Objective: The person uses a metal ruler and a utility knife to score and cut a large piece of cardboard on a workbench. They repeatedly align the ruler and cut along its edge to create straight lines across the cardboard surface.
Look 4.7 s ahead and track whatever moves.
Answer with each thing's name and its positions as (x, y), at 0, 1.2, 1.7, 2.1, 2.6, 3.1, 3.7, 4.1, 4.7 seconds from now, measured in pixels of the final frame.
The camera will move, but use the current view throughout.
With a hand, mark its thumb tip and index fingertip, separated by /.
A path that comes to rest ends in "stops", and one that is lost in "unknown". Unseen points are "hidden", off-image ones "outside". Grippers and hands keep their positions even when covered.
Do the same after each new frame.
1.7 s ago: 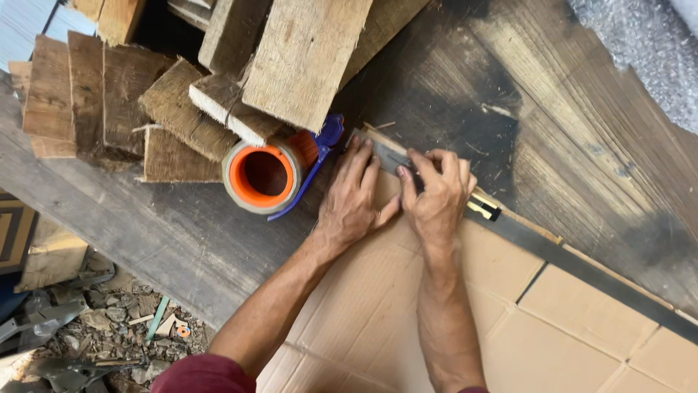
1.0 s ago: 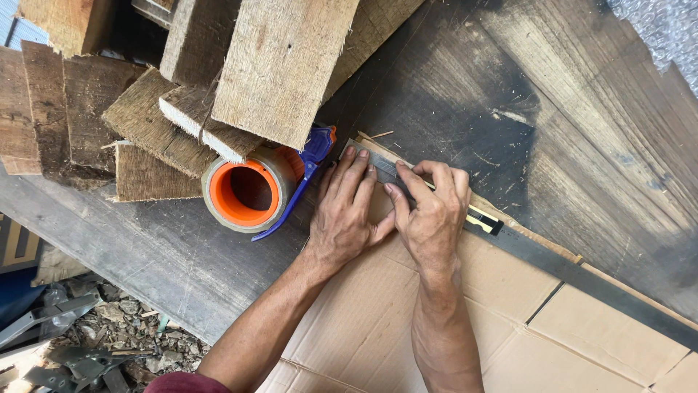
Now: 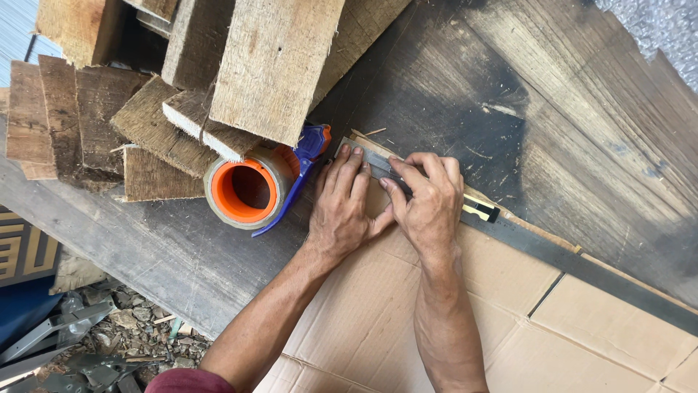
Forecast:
long metal ruler: (602, 279) (697, 331) (668, 311) (689, 323) outside stops
yellow and black utility knife: (466, 204) outside outside outside outside outside stops
left hand: (395, 199)/(370, 165) outside outside outside outside outside stops
right hand: (384, 177)/(390, 162) outside outside outside outside stops

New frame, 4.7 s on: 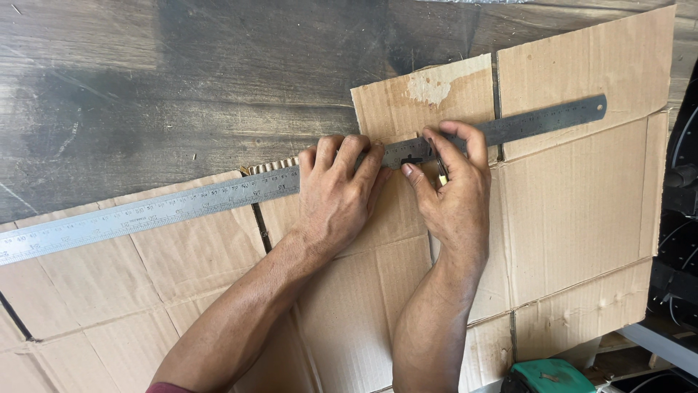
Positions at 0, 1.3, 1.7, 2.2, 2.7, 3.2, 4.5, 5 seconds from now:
long metal ruler: (150, 213) (77, 242) (33, 247) outside outside outside outside outside
yellow and black utility knife: (443, 178) hidden (21, 297) outside outside outside outside outside
left hand: (386, 167)/(379, 148) (106, 244)/(53, 227) outside outside outside outside outside outside
right hand: (406, 162)/(424, 130) (156, 253)/(143, 217) outside outside outside outside outside outside

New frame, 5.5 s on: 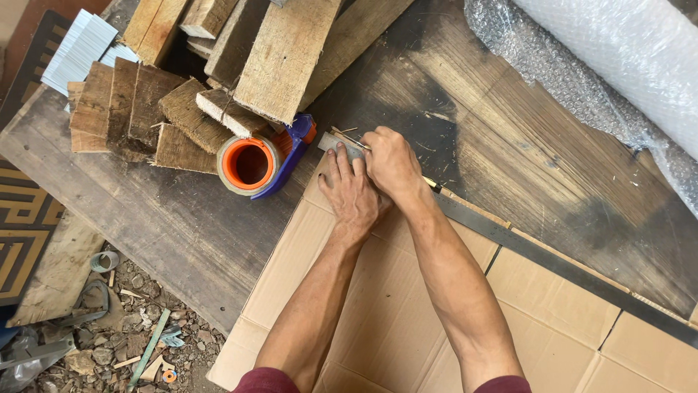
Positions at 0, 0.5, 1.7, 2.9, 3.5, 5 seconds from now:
long metal ruler: (540, 258) (535, 256) (549, 263) (546, 259) (549, 261) (554, 263)
yellow and black utility knife: (398, 166) (394, 161) (439, 179) (489, 210) (487, 212) (547, 241)
left hand: (377, 177)/(361, 165) (360, 177)/(357, 161) (395, 187)/(363, 174) (400, 187)/(378, 180) (423, 210)/(411, 190) (477, 230)/(445, 205)
right hand: (366, 150)/(364, 148) (356, 148)/(355, 150) (390, 166)/(388, 166) (443, 192)/(441, 195) (441, 194)/(437, 194) (502, 223)/(496, 222)

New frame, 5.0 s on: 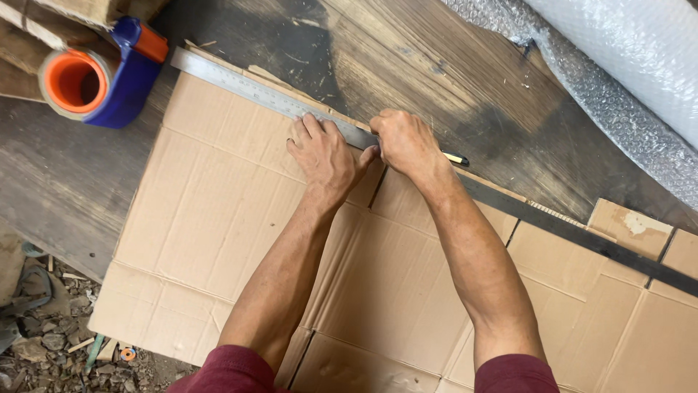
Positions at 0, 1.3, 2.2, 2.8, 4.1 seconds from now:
yellow and black utility knife: (430, 152) (470, 176) (499, 189) (504, 191) (544, 210)
left hand: (361, 149)/(324, 124) (375, 155)/(353, 141) (414, 163)/(376, 148) (452, 187)/(406, 161) (487, 205)/(446, 179)
right hand: (383, 137)/(379, 138) (428, 157)/(417, 159) (449, 169)/(442, 171) (455, 172)/(449, 174) (492, 193)/(489, 193)

